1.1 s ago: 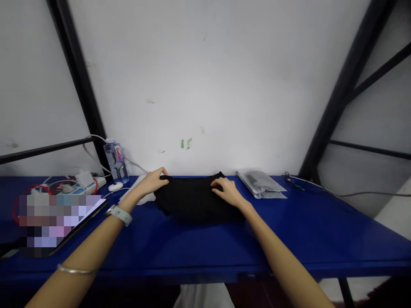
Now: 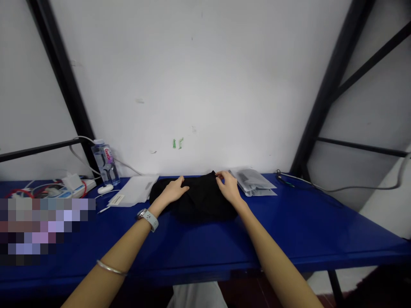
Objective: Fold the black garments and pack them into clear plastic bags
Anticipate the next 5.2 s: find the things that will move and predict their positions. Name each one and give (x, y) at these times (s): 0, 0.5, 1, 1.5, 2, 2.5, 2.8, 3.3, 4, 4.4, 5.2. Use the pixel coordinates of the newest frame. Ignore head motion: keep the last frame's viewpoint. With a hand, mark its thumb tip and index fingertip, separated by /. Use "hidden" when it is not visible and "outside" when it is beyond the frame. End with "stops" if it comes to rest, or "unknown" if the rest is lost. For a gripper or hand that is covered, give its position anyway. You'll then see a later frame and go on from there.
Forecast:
black garment: (198, 190) (208, 190) (180, 188) (182, 193) (192, 190) (214, 177) (212, 179) (212, 178) (194, 190) (193, 192) (192, 187)
clear plastic bag: (135, 190) (135, 190) (135, 190) (135, 190) (135, 190) (131, 188) (129, 188) (134, 183) (166, 191) stops
left hand: (187, 186)/(185, 185) (210, 183)/(205, 181) (165, 178)/(162, 181) (174, 185)/(175, 188) (185, 181)/(197, 182) (149, 187)/(149, 185) (151, 189)/(147, 193) (153, 184)/(154, 187) (184, 191)/(186, 195) (182, 188)/(185, 190) (184, 185)/(188, 187)
right hand: (218, 178)/(215, 176) (218, 178)/(216, 176) (185, 215)/(186, 191) (193, 197)/(184, 190) (189, 201)/(193, 177) (212, 175)/(212, 172) (212, 176)/(212, 173) (212, 177)/(212, 175) (200, 202)/(188, 185) (195, 206)/(185, 192) (182, 193)/(176, 190)

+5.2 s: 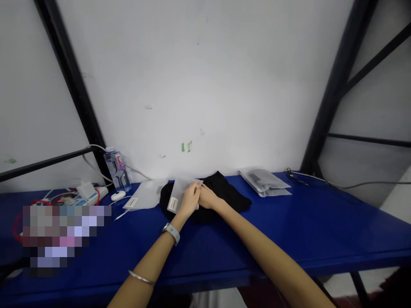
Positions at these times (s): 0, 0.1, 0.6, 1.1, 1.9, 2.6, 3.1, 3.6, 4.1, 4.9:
black garment: (204, 190) (205, 188) (204, 192) (200, 192) (193, 188) (189, 187) (186, 188) (186, 185) (186, 188) (199, 189)
clear plastic bag: (182, 194) (183, 193) (181, 194) (180, 194) (186, 185) (184, 185) (182, 184) (184, 182) (183, 186) (198, 188)
left hand: (197, 188)/(202, 190) (198, 189)/(203, 189) (195, 192)/(198, 196) (195, 188)/(198, 192) (187, 196)/(186, 198) unknown
right hand: (195, 197)/(189, 194) (193, 195)/(187, 192) (201, 197)/(195, 194) (193, 194)/(189, 194) (191, 186)/(189, 185) (186, 186)/(185, 184) (183, 197)/(179, 191) (181, 191)/(179, 188) (180, 197)/(175, 194) (194, 203)/(193, 198)

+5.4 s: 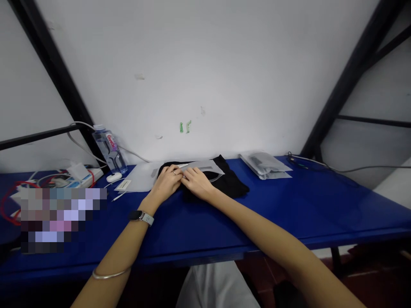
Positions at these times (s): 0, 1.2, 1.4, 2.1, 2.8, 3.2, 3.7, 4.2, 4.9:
black garment: (202, 171) (199, 177) (253, 146) hidden hidden hidden hidden hidden hidden
clear plastic bag: (201, 170) (199, 177) (253, 146) (267, 160) stops
black garment: (226, 182) (226, 182) (226, 182) (208, 190) (202, 181) (203, 188) (199, 187) (204, 188) (210, 185)
left hand: (180, 180)/(183, 183) (184, 177)/(191, 166) (181, 176)/(182, 167) (184, 186)/(186, 184) (165, 156)/(165, 156) (158, 198)/(157, 198) (161, 184)/(164, 180) (190, 169)/(194, 162) (198, 176)/(187, 188)
right hand: (184, 180)/(184, 181) (213, 178)/(200, 169) (265, 157)/(256, 141) (240, 160)/(237, 152) (231, 152)/(231, 152) (246, 192)/(245, 190) (197, 200)/(190, 190) (205, 179)/(200, 174) (220, 168)/(218, 164)

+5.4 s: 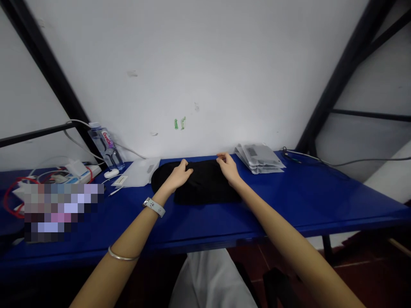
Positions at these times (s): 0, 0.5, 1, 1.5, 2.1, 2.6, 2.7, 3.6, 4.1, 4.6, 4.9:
black garment: (204, 178) (200, 176) (200, 175) (189, 176) (196, 176) (197, 177) (198, 178) (194, 175) (193, 173) (194, 176) (190, 174)
clear plastic bag: (137, 173) (137, 173) (137, 173) (137, 173) (136, 170) (134, 172) (135, 173) (158, 177) (160, 176) stops
left hand: (192, 169)/(190, 169) (183, 162)/(182, 154) (190, 162)/(188, 161) (173, 167)/(173, 169) (154, 170)/(148, 172) (150, 173)/(149, 177) (148, 174)/(149, 177) (184, 181)/(181, 183) (184, 176)/(185, 179) (184, 172)/(183, 176) (180, 170)/(181, 174)
right hand: (219, 159)/(217, 156) (220, 158)/(219, 154) (212, 158)/(208, 157) (198, 196)/(192, 179) (203, 182)/(192, 175) (199, 186)/(194, 172) (196, 197)/(194, 173) (196, 186)/(192, 168) (201, 180)/(187, 165) (192, 180)/(184, 171) (185, 177)/(180, 174)

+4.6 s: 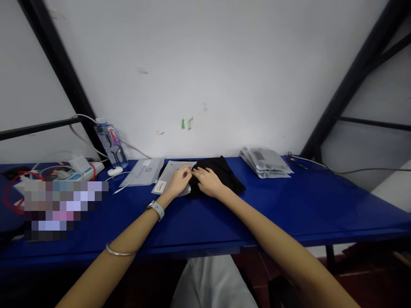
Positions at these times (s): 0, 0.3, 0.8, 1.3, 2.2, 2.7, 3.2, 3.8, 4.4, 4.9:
black garment: (200, 178) (197, 176) (195, 176) (195, 174) (190, 173) (184, 170) (183, 168) (182, 170) (182, 171) (179, 170)
clear plastic bag: (173, 177) (171, 175) (171, 175) (170, 174) (174, 169) (174, 168) (180, 166) stops
left hand: (190, 174)/(189, 178) (187, 171)/(187, 175) (188, 170)/(188, 175) (187, 172)/(188, 176) (183, 175)/(182, 177) (184, 173)/(183, 177) (187, 172)/(187, 176) (187, 177)/(185, 183) (175, 186)/(177, 188) (173, 184)/(175, 187)
right hand: (199, 182)/(190, 173) (191, 178)/(186, 175) (189, 178)/(186, 174) (194, 178)/(189, 177) (184, 183)/(184, 174) (185, 168)/(186, 170) (181, 171)/(179, 169) (181, 179)/(179, 179) (184, 186)/(184, 182) (184, 176)/(184, 178)

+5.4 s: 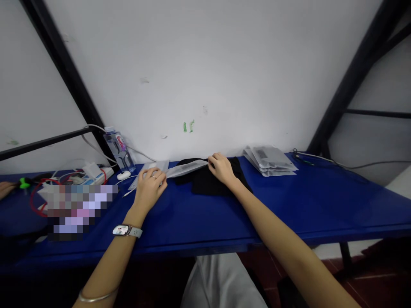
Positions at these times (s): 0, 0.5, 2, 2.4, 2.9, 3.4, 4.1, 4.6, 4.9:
clear plastic bag: (185, 169) (186, 170) (269, 150) stops
black garment: (209, 181) (209, 181) (212, 186) (211, 185) (206, 174) (203, 187) (204, 182) (208, 183) (208, 183)
left hand: (163, 180)/(168, 180) (179, 173)/(185, 167) (183, 169)/(185, 168) (181, 169)/(178, 169) (176, 165)/(174, 158) (171, 181)/(168, 179) (182, 157)/(182, 153) (189, 166)/(182, 173) (191, 174)/(186, 178)
right hand: (210, 163)/(208, 164) (194, 173)/(190, 167) (228, 165)/(221, 162) (231, 162)/(228, 160) (244, 156)/(243, 156) (206, 190)/(199, 178) (198, 168)/(196, 162) (223, 154)/(220, 150) (223, 154)/(220, 151)

